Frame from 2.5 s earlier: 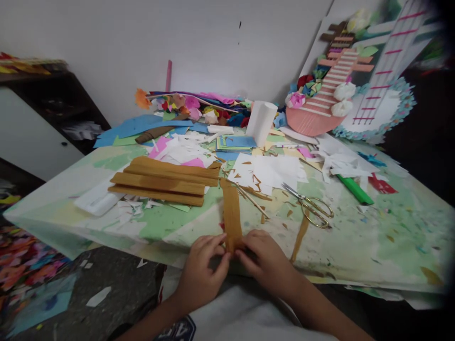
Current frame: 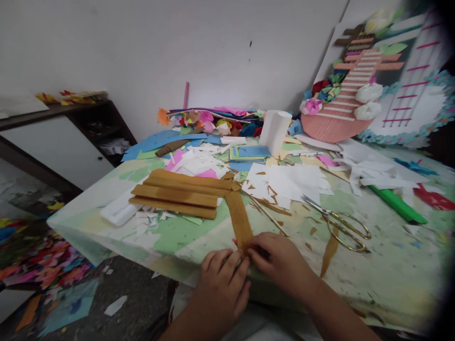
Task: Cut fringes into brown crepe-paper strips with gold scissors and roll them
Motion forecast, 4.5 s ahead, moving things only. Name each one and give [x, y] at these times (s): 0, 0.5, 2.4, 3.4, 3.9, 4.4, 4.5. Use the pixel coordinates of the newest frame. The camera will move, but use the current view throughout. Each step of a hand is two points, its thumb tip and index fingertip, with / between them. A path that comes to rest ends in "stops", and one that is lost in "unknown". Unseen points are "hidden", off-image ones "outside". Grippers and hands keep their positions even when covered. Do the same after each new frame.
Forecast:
left hand: [247, 280]/[251, 258] [243, 258]/[245, 244] unknown
right hand: [252, 250]/[249, 253] [256, 254]/[248, 254] [255, 251]/[250, 252] [255, 245]/[253, 242] [258, 265]/[247, 251] [257, 280]/[248, 257] [256, 280]/[246, 258]

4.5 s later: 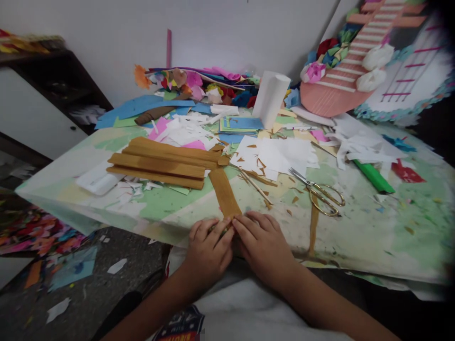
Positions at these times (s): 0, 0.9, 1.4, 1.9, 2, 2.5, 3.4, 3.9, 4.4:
brown crepe-paper strip: [225, 194] [223, 174] [272, 131] [251, 138] [253, 143] [248, 135] [226, 132] [234, 133] [238, 133]
gold scissors: [315, 189] [315, 189] [315, 189] [315, 189] [315, 190] [313, 191] [283, 170] [268, 174] [268, 178]
left hand: [228, 245]/[235, 230] [282, 209]/[282, 198] [295, 178]/[295, 168] [266, 165]/[265, 165] [265, 167]/[265, 165] [264, 166]/[263, 163] [255, 153]/[252, 150] [262, 161]/[264, 155] [263, 162]/[266, 156]
right hand: [239, 239]/[231, 222] [285, 219]/[274, 212] [290, 173]/[291, 172] [273, 160]/[272, 163] [293, 160]/[292, 164] [322, 198]/[327, 205] [275, 179]/[281, 175] [262, 190]/[268, 177] [260, 193]/[268, 184]

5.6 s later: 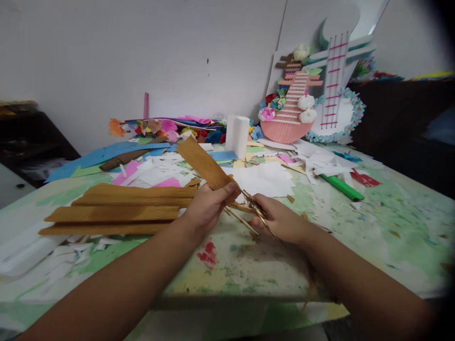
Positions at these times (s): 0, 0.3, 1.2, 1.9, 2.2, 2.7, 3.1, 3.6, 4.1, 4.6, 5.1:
brown crepe-paper strip: [207, 167] [207, 168] [207, 164] [207, 163] [210, 166] [271, 253] [240, 229] [232, 213] [232, 215] [236, 233] [249, 240]
gold scissors: [254, 205] [253, 203] [256, 205] [257, 204] [268, 189] [269, 191] [279, 184] [260, 196] [262, 194] stops
left hand: [237, 184]/[237, 180] [239, 186]/[239, 181] [238, 186]/[240, 179] [239, 185]/[239, 182] [235, 190]/[236, 186] [242, 209]/[260, 196] [248, 199]/[255, 194] [236, 184]/[237, 183] [234, 183]/[235, 184] [247, 196]/[249, 201] [250, 200]/[252, 203]
right hand: [247, 220]/[253, 214] [245, 221]/[253, 214] [248, 215]/[256, 215] [249, 214]/[260, 216] [271, 191]/[259, 206] [254, 207]/[256, 207] [255, 202]/[262, 196] [248, 213]/[260, 201] [253, 208]/[266, 193] [253, 205]/[265, 193] [259, 203]/[265, 190]

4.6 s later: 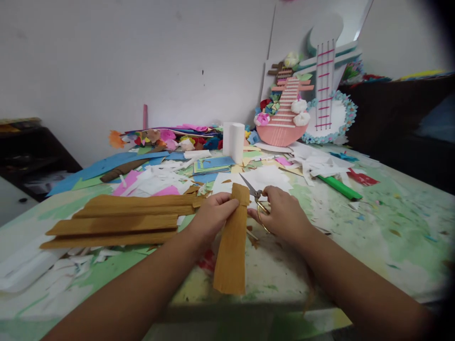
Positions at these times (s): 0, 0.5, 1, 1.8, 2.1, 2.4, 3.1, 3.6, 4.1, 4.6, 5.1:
brown crepe-paper strip: [234, 239] [247, 245] [240, 248] [233, 250] [235, 253] [232, 257] [229, 255] [237, 255] stops
gold scissors: [257, 197] [258, 196] [258, 196] [257, 199] [258, 200] [255, 202] [267, 197] [259, 198] [267, 185] [264, 184] [260, 191]
small brown crepe-paper piece: hidden hidden hidden hidden hidden hidden [264, 184] [259, 190] [255, 195] [255, 202] [252, 205]
left hand: [243, 201]/[246, 206] [246, 205]/[249, 208] [247, 201]/[251, 209] [245, 202]/[250, 207] [246, 204]/[251, 208] [248, 206]/[252, 213] [248, 206]/[251, 212] [237, 195]/[236, 189] [244, 213]/[244, 211] [241, 208]/[242, 206] [240, 208]/[241, 205]
right hand: [250, 209]/[262, 197] [256, 208]/[262, 194] [261, 202]/[267, 194] [260, 206]/[268, 206] [255, 207]/[266, 204] [254, 210]/[267, 210] [255, 198]/[264, 209] [250, 206]/[262, 205] [260, 193]/[268, 193] [262, 195]/[265, 194] [262, 201]/[263, 199]

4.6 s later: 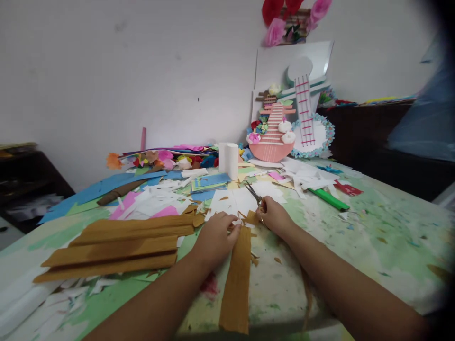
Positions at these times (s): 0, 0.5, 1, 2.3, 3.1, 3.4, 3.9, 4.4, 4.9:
gold scissors: [259, 200] [256, 207] [258, 211] hidden [261, 240] stops
small brown crepe-paper piece: [252, 218] [249, 221] [249, 224] [239, 224] [246, 224] [247, 226] [248, 231] stops
left hand: [239, 225]/[240, 223] [238, 225]/[239, 222] [242, 225]/[242, 219] [241, 216]/[242, 221] [249, 226]/[249, 228] [251, 229]/[250, 231] [248, 226]/[250, 236] [249, 235]/[244, 244] [251, 236]/[248, 247]
right hand: [258, 211]/[261, 210] [258, 217]/[259, 215] [253, 223]/[256, 220] [248, 229]/[240, 223] [250, 224]/[248, 225] [251, 226]/[250, 227] [254, 228]/[254, 230] [252, 233]/[244, 228] [251, 232]/[247, 234]

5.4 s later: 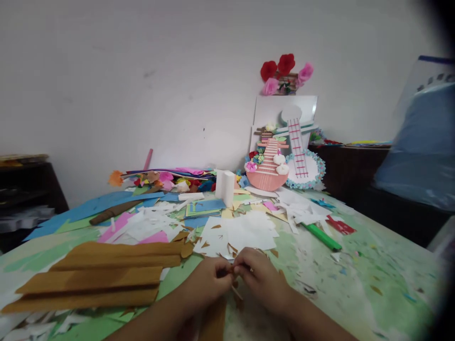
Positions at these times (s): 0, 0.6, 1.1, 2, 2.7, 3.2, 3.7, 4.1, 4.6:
small brown crepe-paper piece: [232, 270] [235, 264] [233, 268] [234, 261] [235, 262] [235, 272] [236, 266] [236, 264] hidden
left hand: [234, 276]/[236, 287] [232, 269]/[237, 278] [231, 274]/[234, 280] [233, 270]/[236, 277] [232, 257]/[230, 282] [233, 267]/[232, 280] unknown
right hand: [240, 268]/[235, 272] [238, 262]/[238, 263] [238, 271]/[234, 260] [237, 268]/[234, 255] [239, 270]/[235, 258] [239, 269]/[234, 265] [237, 255]/[236, 258] [238, 249]/[238, 254] [240, 246]/[240, 252]

